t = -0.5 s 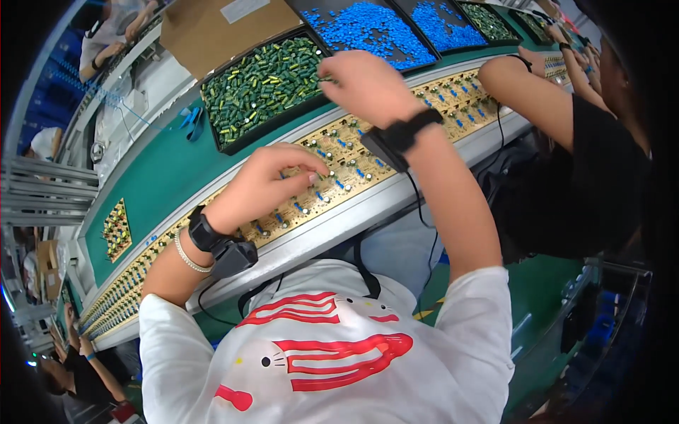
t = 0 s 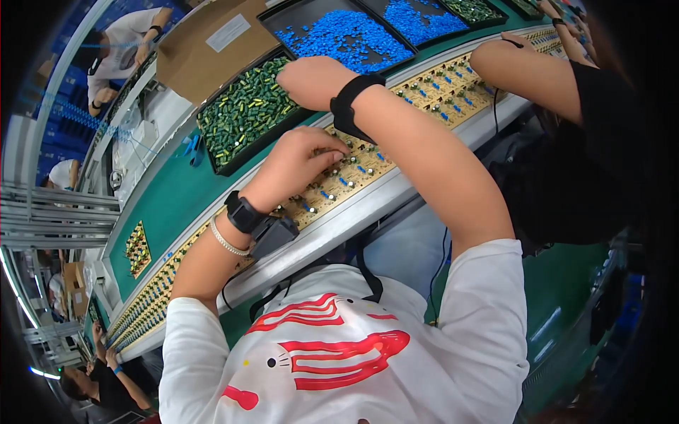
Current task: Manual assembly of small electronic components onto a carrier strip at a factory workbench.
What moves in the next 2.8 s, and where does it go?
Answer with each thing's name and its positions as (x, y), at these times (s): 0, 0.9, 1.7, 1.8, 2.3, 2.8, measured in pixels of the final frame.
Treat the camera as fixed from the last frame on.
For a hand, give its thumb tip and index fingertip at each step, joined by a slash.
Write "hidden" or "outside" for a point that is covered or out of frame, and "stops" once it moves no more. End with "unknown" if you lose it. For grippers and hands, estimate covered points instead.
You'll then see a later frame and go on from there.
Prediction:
small green capacitor: hidden (425, 188) (411, 157) (404, 162) (409, 170) (406, 172)
left hand: (335, 157)/(341, 153) (359, 139)/(363, 135) (357, 143)/(359, 141) stops
right hand: (297, 88)/(295, 87) (417, 195)/(425, 187) (407, 166)/(410, 153) (404, 169)/(405, 154) (406, 179)/(407, 166) (405, 180)/(404, 167)

